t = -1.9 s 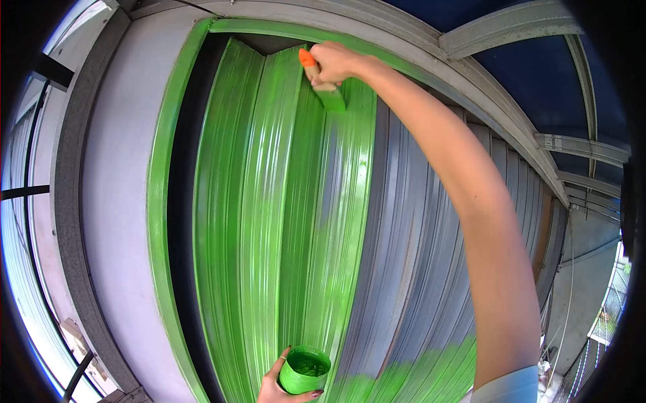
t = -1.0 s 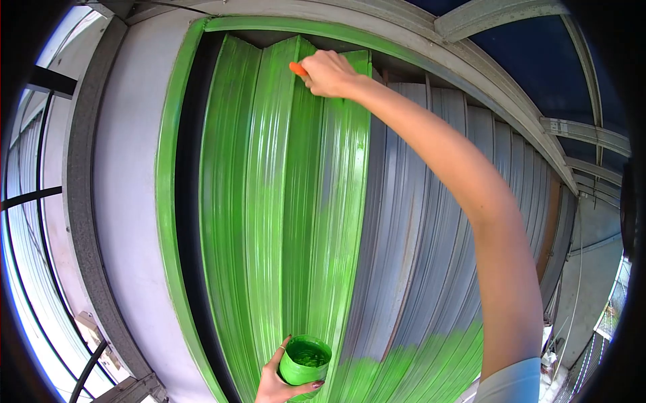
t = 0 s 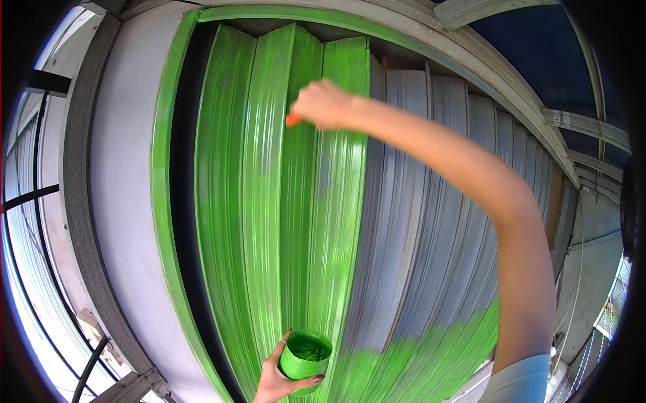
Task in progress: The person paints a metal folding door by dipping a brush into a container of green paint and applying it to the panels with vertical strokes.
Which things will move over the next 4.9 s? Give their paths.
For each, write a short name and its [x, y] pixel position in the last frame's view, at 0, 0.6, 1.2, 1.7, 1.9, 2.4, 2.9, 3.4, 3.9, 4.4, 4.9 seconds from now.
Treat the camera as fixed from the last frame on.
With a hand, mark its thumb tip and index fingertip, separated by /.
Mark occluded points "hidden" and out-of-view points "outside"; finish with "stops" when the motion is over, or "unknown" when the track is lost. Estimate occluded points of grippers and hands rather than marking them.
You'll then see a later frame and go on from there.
paintbrush with orange-tipped handle: [296, 117] [298, 105] [289, 200] [294, 198] [296, 233] [306, 189] [294, 112] [301, 180] [349, 254] [378, 82] [371, 53]
green paint container: [306, 357] [314, 371] [312, 377] [310, 381] [313, 380] [322, 381] [319, 380] [319, 380] [330, 385] [332, 382] [330, 372]
left hand: [323, 379]/[298, 338] [331, 393]/[303, 350] unknown
right hand: [315, 112]/[305, 113] [319, 120]/[317, 119] [308, 201]/[310, 205] [309, 185]/[308, 186] [314, 225]/[316, 226] [310, 181]/[314, 180] [312, 116]/[310, 116] [321, 185]/[324, 185] [354, 245]/[358, 246] [371, 88]/[371, 79] [377, 53]/[366, 48]

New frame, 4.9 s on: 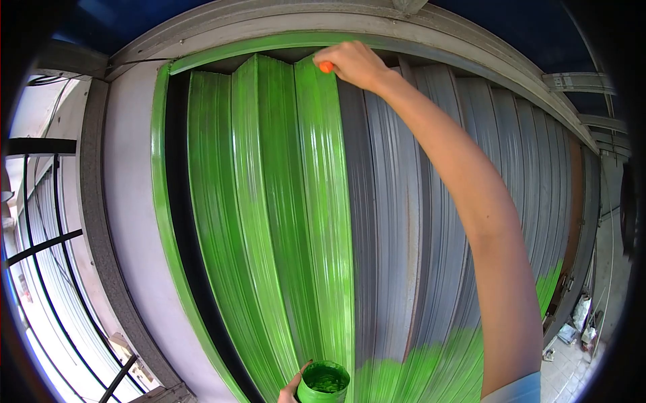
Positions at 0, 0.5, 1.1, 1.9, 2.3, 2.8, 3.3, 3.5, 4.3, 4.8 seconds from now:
paintbrush with orange-tipped handle: [326, 65] [333, 126] [355, 354] [348, 394] [338, 360] outside outside outside outside outside
green paint container: [324, 384] [324, 389] outside outside outside outside outside outside outside outside
left hand: outside/[314, 370] outside/[317, 378] outside/[312, 392] outside outside outside/[290, 399] outside outside outside/[305, 401] outside
right hand: [332, 64]/[319, 62] [339, 123]/[328, 124] [358, 352]/[358, 358] [348, 398]/[349, 398] [339, 367]/[336, 363] outside outside outside outside outside

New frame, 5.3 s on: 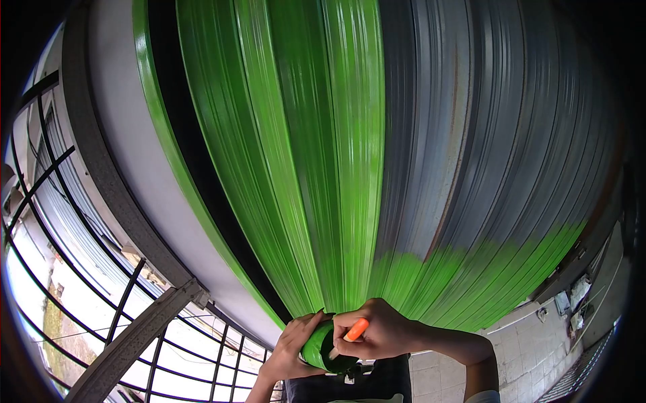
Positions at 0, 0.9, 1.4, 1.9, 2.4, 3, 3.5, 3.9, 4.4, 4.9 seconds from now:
paintbrush with orange-tipped handle: [347, 339] [383, 322] [407, 293] [398, 272] [416, 233] [400, 253] [388, 290] [398, 237] [404, 254] [395, 288]
green paint container: [328, 346] [326, 328] [352, 310] [350, 319] [345, 328] [340, 326] [336, 329] [335, 333] stops
left hand: [331, 365]/[320, 312] [338, 351]/[309, 300] [367, 329]/[333, 287] [369, 340]/[331, 295] [365, 349]/[326, 303] [357, 345]/[336, 318] [354, 349]/[331, 318] [351, 353]/[326, 319] unknown
right hand: [337, 345]/[344, 343] [380, 325]/[372, 324] [424, 298]/[416, 294] [406, 273]/[400, 271] [424, 238]/[417, 236] [407, 251]/[402, 251] [392, 285]/[388, 285] [406, 246]/[401, 245] [412, 251]/[407, 252] [402, 280]/[397, 281]

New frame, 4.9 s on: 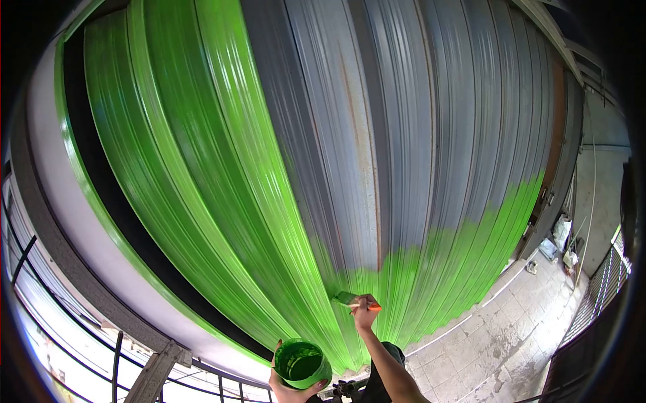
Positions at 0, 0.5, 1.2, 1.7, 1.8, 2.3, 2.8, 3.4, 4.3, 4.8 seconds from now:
paintbrush with orange-tipped handle: [356, 304] [354, 269] [353, 277] [341, 224] [340, 237] [334, 243] [349, 294] [334, 271] [355, 297] [357, 357]
green paint container: [302, 365] [305, 365] [305, 364] [303, 365] [304, 366] [294, 368] [298, 367] [300, 367] [290, 365] [285, 364]
left hand: [322, 380]/[291, 354] [325, 381]/[293, 353] [323, 381]/[285, 351] [325, 382]/[285, 348] [326, 382]/[285, 349] [316, 384]/[278, 353] [318, 383]/[282, 353] [321, 383]/[282, 350] [312, 380]/[268, 346] [293, 377]/[263, 348]
right hand: [361, 295]/[356, 297] [362, 267]/[358, 269] [363, 274]/[358, 274] [350, 223]/[342, 223] [352, 237]/[344, 237] [339, 235]/[335, 237] [354, 284]/[350, 286] [343, 265]/[337, 267] [363, 290]/[358, 292] [365, 346]/[360, 352]

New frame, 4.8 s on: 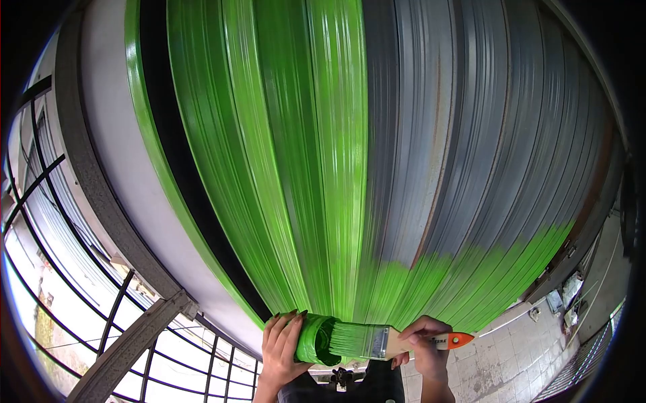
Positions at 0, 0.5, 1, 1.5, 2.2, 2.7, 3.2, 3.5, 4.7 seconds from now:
paintbrush with orange-tipped handle: [398, 343] [378, 344] [371, 347] [354, 350] hidden hidden hidden hidden [406, 230]
green paint container: [315, 339] [310, 341] [313, 343] [316, 342] hidden hidden hidden hidden [331, 335]
left hand: [317, 353]/[300, 318] [314, 353]/[304, 328] [321, 354]/[306, 327] [321, 352]/[304, 323] [324, 354]/[301, 319] [347, 342]/[313, 303] [353, 329]/[315, 293] [347, 338]/[312, 301] [348, 354]/[311, 313]
right hand: [408, 333]/[401, 338] [361, 349]/[362, 346] [340, 351]/[352, 345] [326, 352]/[343, 346] [357, 332]/[360, 338] [385, 336]/[380, 326] [415, 284]/[410, 280] [409, 263]/[404, 260] [416, 231]/[410, 228]

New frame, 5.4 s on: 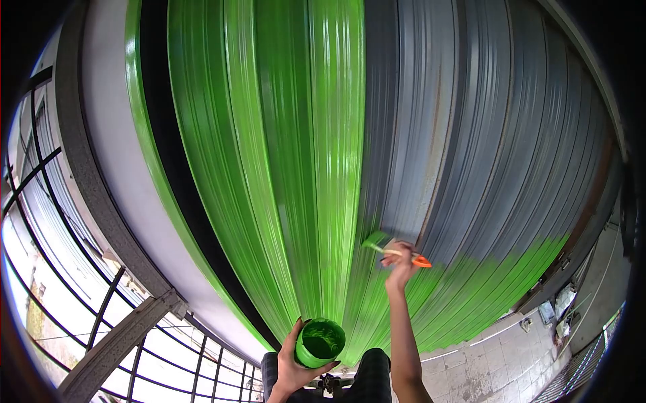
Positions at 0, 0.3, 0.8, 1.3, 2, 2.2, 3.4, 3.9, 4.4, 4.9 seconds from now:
paintbrush with orange-tipped handle: [394, 251] [381, 281] [408, 222] [384, 285] [385, 295] [402, 233] [381, 256] [382, 239] [372, 293] [398, 311]
left hand: [333, 362]/[297, 320] [335, 364]/[300, 321] [336, 369]/[301, 323] [336, 370]/[300, 325] [335, 370]/[298, 324] [334, 369]/[297, 323] [329, 369]/[292, 325] [329, 372]/[291, 327] [330, 372]/[292, 327] [320, 365]/[284, 321]
right hand: [402, 248]/[397, 246] [391, 281]/[387, 279] [415, 232]/[408, 228] [389, 280]/[383, 281] [388, 286]/[383, 285] [404, 225]/[398, 226] [376, 265]/[377, 262] [379, 241]/[381, 245] [370, 292]/[370, 288] [421, 298]/[407, 306]

